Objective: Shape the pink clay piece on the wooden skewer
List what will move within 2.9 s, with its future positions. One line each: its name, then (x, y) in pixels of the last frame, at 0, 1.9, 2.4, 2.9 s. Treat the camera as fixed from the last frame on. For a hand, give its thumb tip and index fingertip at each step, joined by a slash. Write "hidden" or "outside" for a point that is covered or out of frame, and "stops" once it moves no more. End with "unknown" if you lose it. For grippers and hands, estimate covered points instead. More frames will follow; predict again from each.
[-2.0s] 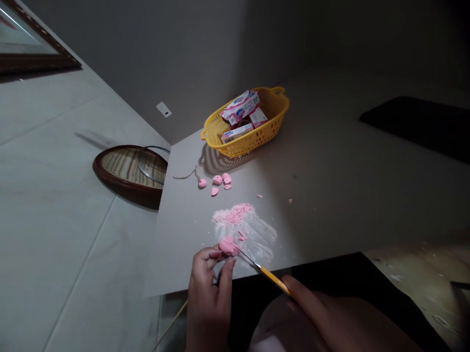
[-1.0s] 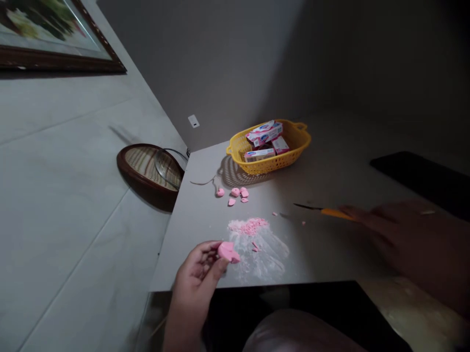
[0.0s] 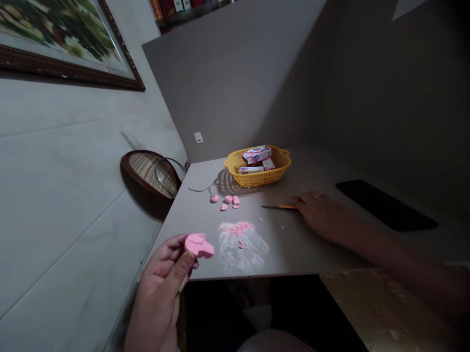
pink clay piece: (198, 245) (227, 232) (232, 228) (228, 246)
yellow-handled craft knife: (288, 207) (298, 211) stops
left hand: (193, 246)/(190, 239) (226, 242)/(225, 222) (236, 238)/(234, 219) (231, 253)/(225, 234)

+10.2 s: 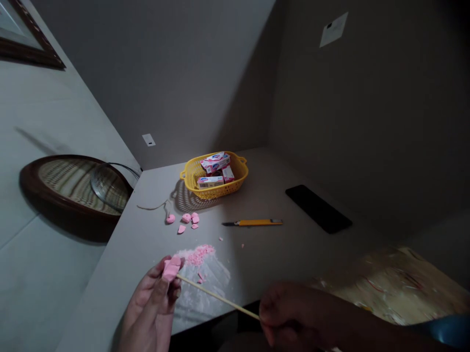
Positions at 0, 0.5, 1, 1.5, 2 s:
pink clay piece: (172, 269) (172, 269) (166, 279) (166, 279) (176, 279)
wooden skewer: (226, 301) (223, 281) (219, 300) (217, 300) (229, 296)
left hand: (169, 274)/(166, 264) (171, 275)/(166, 268) (162, 287)/(160, 275) (162, 286)/(159, 274) (173, 283)/(170, 274)
right hand: (261, 312)/(271, 338) (261, 286)/(255, 293) (248, 312)/(256, 330) (246, 316)/(252, 332) (252, 304)/(265, 328)

